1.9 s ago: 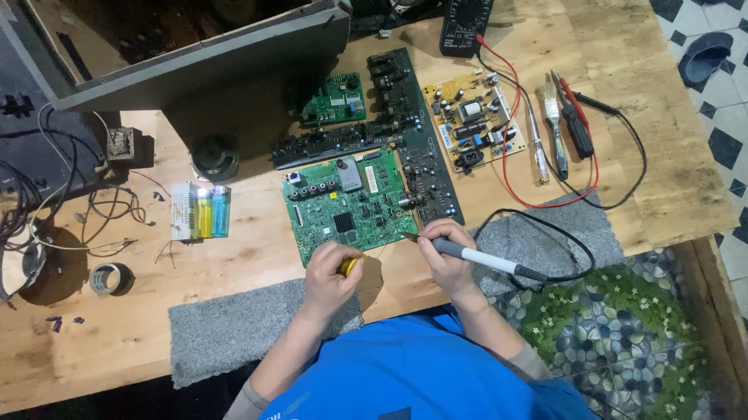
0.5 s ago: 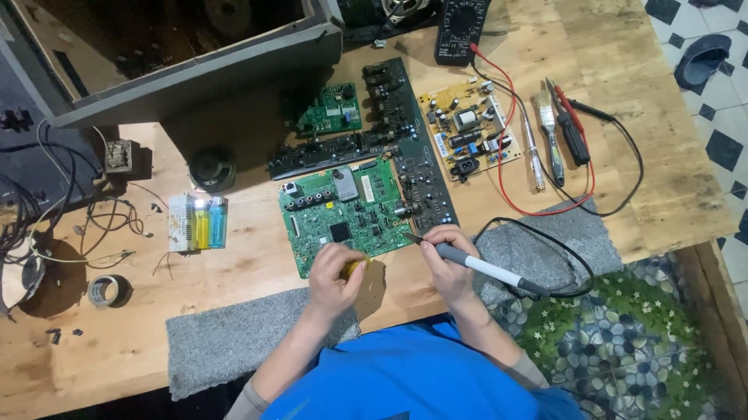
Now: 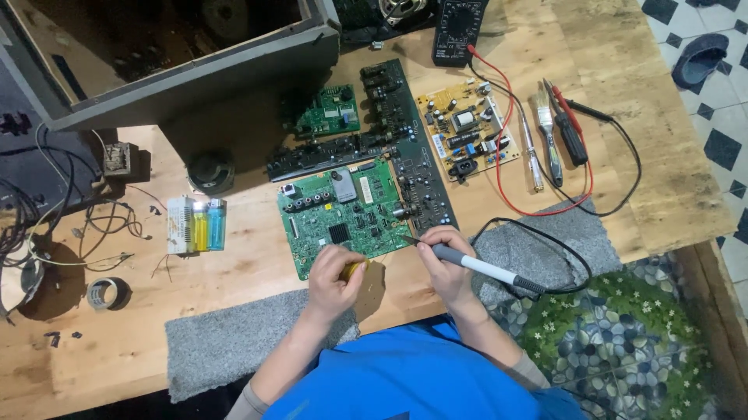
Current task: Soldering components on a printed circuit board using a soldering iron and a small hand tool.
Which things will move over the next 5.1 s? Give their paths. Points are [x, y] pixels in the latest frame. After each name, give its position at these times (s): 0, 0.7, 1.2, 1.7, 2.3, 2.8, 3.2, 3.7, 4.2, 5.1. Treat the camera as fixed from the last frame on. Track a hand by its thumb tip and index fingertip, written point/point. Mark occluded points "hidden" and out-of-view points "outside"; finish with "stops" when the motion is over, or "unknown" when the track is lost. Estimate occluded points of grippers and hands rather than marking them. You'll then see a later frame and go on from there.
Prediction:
right hand: [419, 238]/[425, 244] [419, 238]/[424, 244] [417, 240]/[423, 246] [414, 242]/[421, 247] [415, 243]/[421, 247] [416, 242]/[422, 248] [415, 244]/[421, 250] [404, 250]/[411, 254] [407, 249]/[413, 253] [410, 247]/[417, 251]

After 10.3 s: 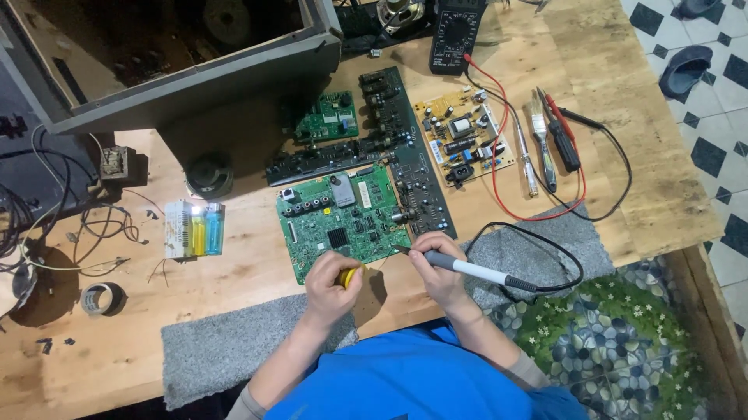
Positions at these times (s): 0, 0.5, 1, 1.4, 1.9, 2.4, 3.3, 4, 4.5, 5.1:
left hand: [361, 267]/[360, 268] [361, 267]/[361, 267] [362, 267]/[362, 267] [362, 267]/[362, 267] [360, 265]/[359, 266] [355, 268]/[354, 270] [354, 272]/[354, 275] [355, 271]/[355, 271] [352, 261]/[353, 259] [355, 259]/[357, 253]

